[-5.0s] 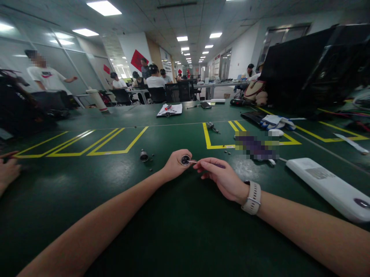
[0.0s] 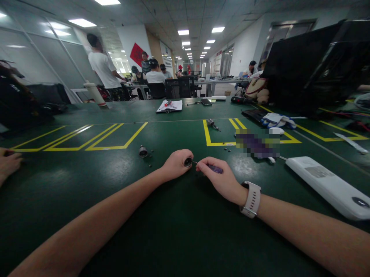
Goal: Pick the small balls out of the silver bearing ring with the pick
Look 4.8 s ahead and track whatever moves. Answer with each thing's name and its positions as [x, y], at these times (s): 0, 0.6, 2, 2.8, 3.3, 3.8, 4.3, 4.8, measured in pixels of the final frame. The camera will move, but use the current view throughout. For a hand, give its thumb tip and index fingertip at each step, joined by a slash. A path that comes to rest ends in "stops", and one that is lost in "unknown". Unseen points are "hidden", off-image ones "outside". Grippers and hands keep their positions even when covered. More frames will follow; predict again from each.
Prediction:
right hand: [198, 165]/[197, 171] [200, 160]/[198, 164] [203, 158]/[202, 164] [199, 165]/[195, 170] [200, 163]/[198, 168] [200, 165]/[199, 171] [201, 164]/[198, 171] [204, 158]/[201, 165]

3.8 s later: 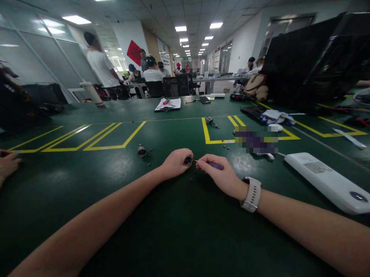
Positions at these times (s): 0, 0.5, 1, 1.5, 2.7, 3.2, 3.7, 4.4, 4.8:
silver bearing ring: [188, 161] [187, 161] [188, 161] [187, 161] [188, 162] [179, 148] [173, 165] [187, 166] [190, 172]
purple-handled pick: [208, 163] [208, 163] [208, 160] [208, 159] [210, 160] [217, 158] [211, 165] [209, 169] [215, 165]
left hand: [191, 162]/[190, 162] [191, 162]/[190, 162] [191, 162]/[191, 163] [190, 161]/[191, 162] [190, 164]/[191, 164] [192, 149]/[182, 149] [178, 170]/[179, 159] [190, 170]/[189, 160] [193, 177]/[193, 165]
right hand: [198, 163]/[197, 169] [199, 162]/[196, 169] [202, 156]/[200, 163] [201, 157]/[199, 163] [205, 156]/[205, 163] [211, 147]/[216, 158] [200, 157]/[207, 171] [195, 164]/[205, 180] [199, 159]/[207, 174]

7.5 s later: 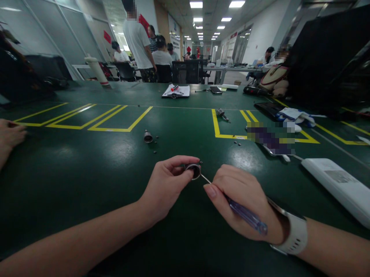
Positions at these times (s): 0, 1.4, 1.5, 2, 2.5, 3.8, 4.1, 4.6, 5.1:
silver bearing ring: [194, 171] [195, 161] [193, 161] [195, 165] [193, 169] [193, 161] [192, 160] [195, 165] [193, 168]
purple-handled pick: [230, 201] [223, 158] [226, 155] [231, 180] [227, 190] [220, 162] [231, 156] [230, 176] [227, 184]
left hand: [200, 171]/[201, 161] [195, 161]/[196, 153] [194, 161]/[195, 152] [199, 166]/[198, 156] [199, 167]/[199, 159] [194, 163]/[192, 154] [193, 160]/[193, 151] [197, 165]/[198, 155] [197, 165]/[200, 159]
right hand: [206, 190]/[214, 203] [215, 150]/[213, 159] [219, 147]/[216, 156] [213, 169]/[207, 181] [209, 181]/[204, 190] [209, 157]/[208, 167] [223, 146]/[220, 158] [211, 166]/[206, 179] [209, 173]/[204, 185]

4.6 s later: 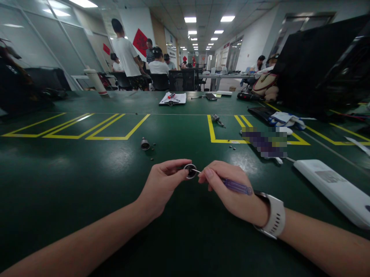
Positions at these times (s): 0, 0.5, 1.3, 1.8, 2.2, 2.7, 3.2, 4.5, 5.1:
silver bearing ring: [190, 171] [188, 174] [190, 145] [191, 144] [192, 146] [191, 145] [194, 147] [194, 151] [194, 151]
purple-handled pick: [222, 181] [219, 188] [221, 144] [218, 148] [216, 155] [212, 157] [215, 156] [217, 153] [216, 153]
left hand: [192, 171]/[193, 161] [192, 171]/[195, 165] [198, 152]/[193, 145] [201, 147]/[193, 148] [200, 148]/[193, 150] [201, 148]/[193, 148] [202, 151]/[195, 151] [200, 153]/[196, 155] [199, 154]/[196, 155]
right hand: [204, 171]/[200, 184] [202, 179]/[199, 190] [210, 137]/[213, 144] [216, 144]/[211, 148] [209, 153]/[203, 157] [206, 155]/[201, 159] [207, 154]/[203, 158] [216, 148]/[212, 155] [216, 149]/[213, 155]

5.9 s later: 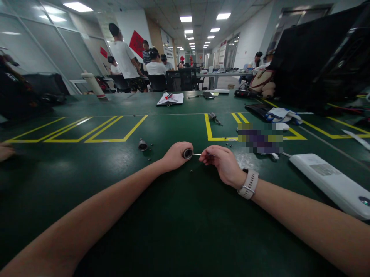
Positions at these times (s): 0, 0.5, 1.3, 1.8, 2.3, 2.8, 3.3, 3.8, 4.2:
right hand: [207, 150]/[204, 156] [203, 153]/[198, 160] [202, 155]/[197, 162] [207, 149]/[202, 156] [205, 152]/[202, 160] [205, 153]/[202, 159] [209, 149]/[204, 154] stops

